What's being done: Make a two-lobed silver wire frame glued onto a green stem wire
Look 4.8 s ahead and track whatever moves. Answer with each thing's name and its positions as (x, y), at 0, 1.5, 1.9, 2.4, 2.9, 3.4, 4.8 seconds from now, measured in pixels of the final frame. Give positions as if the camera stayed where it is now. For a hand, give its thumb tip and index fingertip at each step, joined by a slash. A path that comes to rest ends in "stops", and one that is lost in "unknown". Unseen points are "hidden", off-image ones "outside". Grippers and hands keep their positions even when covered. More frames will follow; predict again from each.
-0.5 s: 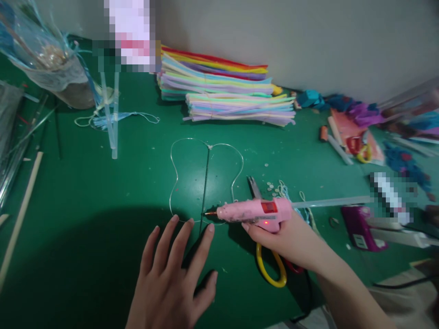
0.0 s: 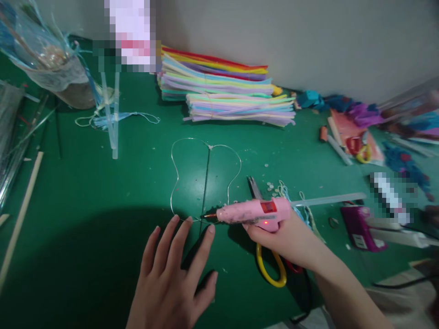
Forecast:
pink hot glue gun: (257, 213) (251, 207) (253, 206) (253, 206) (253, 205) (254, 205) (261, 207)
left hand: (216, 265)/(215, 230) (211, 266)/(212, 228) (207, 269)/(199, 227) (201, 261)/(204, 228) (205, 261)/(206, 232) (231, 299)/(219, 236) (207, 269)/(214, 242)
right hand: (248, 228)/(223, 216) (228, 216)/(216, 201) (230, 214)/(219, 201) (230, 214)/(218, 200) (231, 216)/(220, 201) (231, 216)/(220, 200) (240, 218)/(232, 217)

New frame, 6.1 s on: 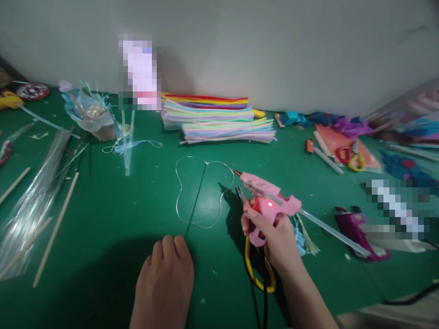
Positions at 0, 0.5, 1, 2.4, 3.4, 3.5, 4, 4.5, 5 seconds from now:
pink hot glue gun: (268, 197) (269, 197) (285, 193) (245, 211) (236, 214) (236, 215) (236, 220) (239, 221) (243, 218)
two-lobed silver wire frame with green stem: (199, 194) (197, 192) (198, 180) (203, 186) (206, 191) (207, 191) stops
left hand: (176, 257)/(179, 262) (177, 252)/(185, 241) (179, 240)/(177, 229) (176, 231)/(192, 210) (190, 256)/(185, 211) (187, 252)/(188, 212) (181, 241)/(186, 211) (179, 239)/(189, 211) (182, 240)/(193, 215)
right hand: (248, 208)/(250, 209) (249, 207)/(250, 208) (263, 202)/(263, 199) (226, 224)/(218, 219) (220, 237)/(214, 221) (219, 241)/(214, 225) (219, 243)/(214, 226) (223, 244)/(217, 228) (226, 241)/(220, 226)

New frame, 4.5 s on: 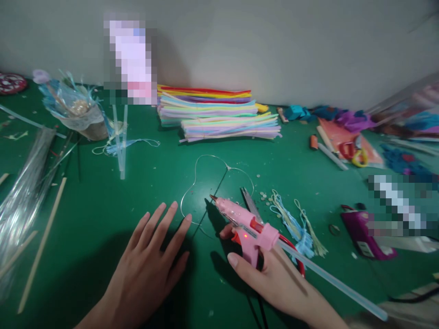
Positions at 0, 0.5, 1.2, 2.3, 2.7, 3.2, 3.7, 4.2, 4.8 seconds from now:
pink hot glue gun: (247, 227) (251, 224) (251, 223) (239, 225) (242, 228) (245, 226) (244, 226) (245, 225) (232, 218)
left hand: (182, 247)/(192, 217) (185, 249)/(196, 221) (189, 250)/(197, 224) (188, 251)/(204, 228) (189, 254)/(207, 231) (190, 255)/(208, 231) (197, 256)/(210, 230) (199, 259)/(210, 231) (200, 263)/(208, 231)
right hand: (230, 253)/(223, 235) (234, 250)/(226, 233) (234, 247)/(226, 233) (222, 252)/(213, 227) (226, 253)/(215, 227) (227, 250)/(217, 226) (226, 249)/(215, 230) (226, 251)/(217, 229) (216, 248)/(205, 219)

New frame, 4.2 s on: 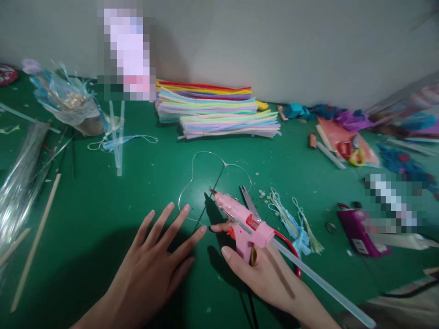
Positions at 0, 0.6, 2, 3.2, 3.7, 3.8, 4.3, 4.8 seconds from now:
pink hot glue gun: (244, 223) (230, 216) (243, 211) (248, 212) stops
right hand: (224, 248)/(216, 226) (214, 245)/(204, 217) (222, 236)/(214, 219) (226, 233)/(217, 220) (225, 234)/(217, 221) (225, 234)/(217, 221) (224, 233)/(215, 218) (224, 235)/(219, 224)

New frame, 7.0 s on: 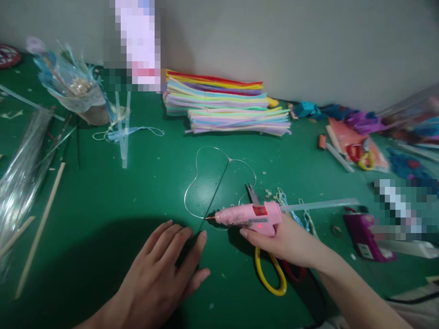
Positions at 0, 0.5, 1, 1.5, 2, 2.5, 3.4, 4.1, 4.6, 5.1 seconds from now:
pink hot glue gun: (252, 218) (253, 218) (253, 218) (254, 220) (252, 220) (257, 215) (336, 199) (298, 142) (278, 142) (270, 145)
left hand: (203, 263)/(207, 236) (201, 258)/(207, 239) (199, 265)/(207, 251) (199, 267)/(208, 250) (196, 272)/(212, 255) (196, 275)/(211, 257) (195, 270)/(200, 271) (203, 178)/(208, 165) (207, 155)/(216, 146) (207, 153)/(213, 142)
right hand: (243, 231)/(221, 217) (249, 233)/(219, 219) (252, 236)/(219, 219) (254, 236)/(221, 220) (253, 238)/(219, 221) (247, 231)/(222, 217) (289, 208)/(290, 210) (278, 149)/(274, 168) (264, 157)/(270, 175) (261, 161)/(274, 180)

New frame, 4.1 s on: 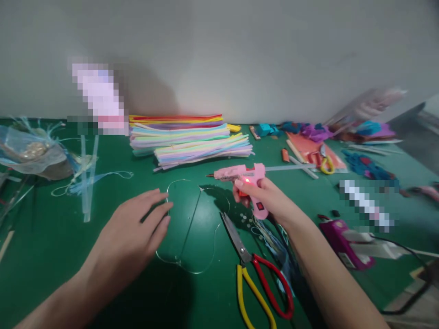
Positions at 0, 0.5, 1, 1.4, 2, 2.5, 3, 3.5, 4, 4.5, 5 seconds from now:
pink hot glue gun: (244, 178) (237, 179) (233, 182) (234, 183) (236, 181) (232, 183) (236, 180) (256, 180) (262, 191) (260, 198) (260, 198)
left hand: (168, 222)/(174, 207) (174, 194)/(183, 183) (176, 191)/(181, 178) (177, 191)/(181, 179) (177, 191)/(182, 179) (177, 191)/(182, 180) (178, 190)/(181, 179) (176, 189)/(180, 178) (176, 188)/(178, 179) (175, 221)/(178, 219) (161, 260)/(161, 265)
right hand: (234, 182)/(238, 198) (229, 187)/(239, 203) (227, 191)/(243, 207) (228, 194)/(242, 206) (229, 191)/(250, 204) (226, 194)/(244, 207) (225, 190)/(235, 204) (245, 193)/(257, 184) (261, 202)/(266, 197) (195, 271)/(189, 265) (195, 272)/(192, 276)

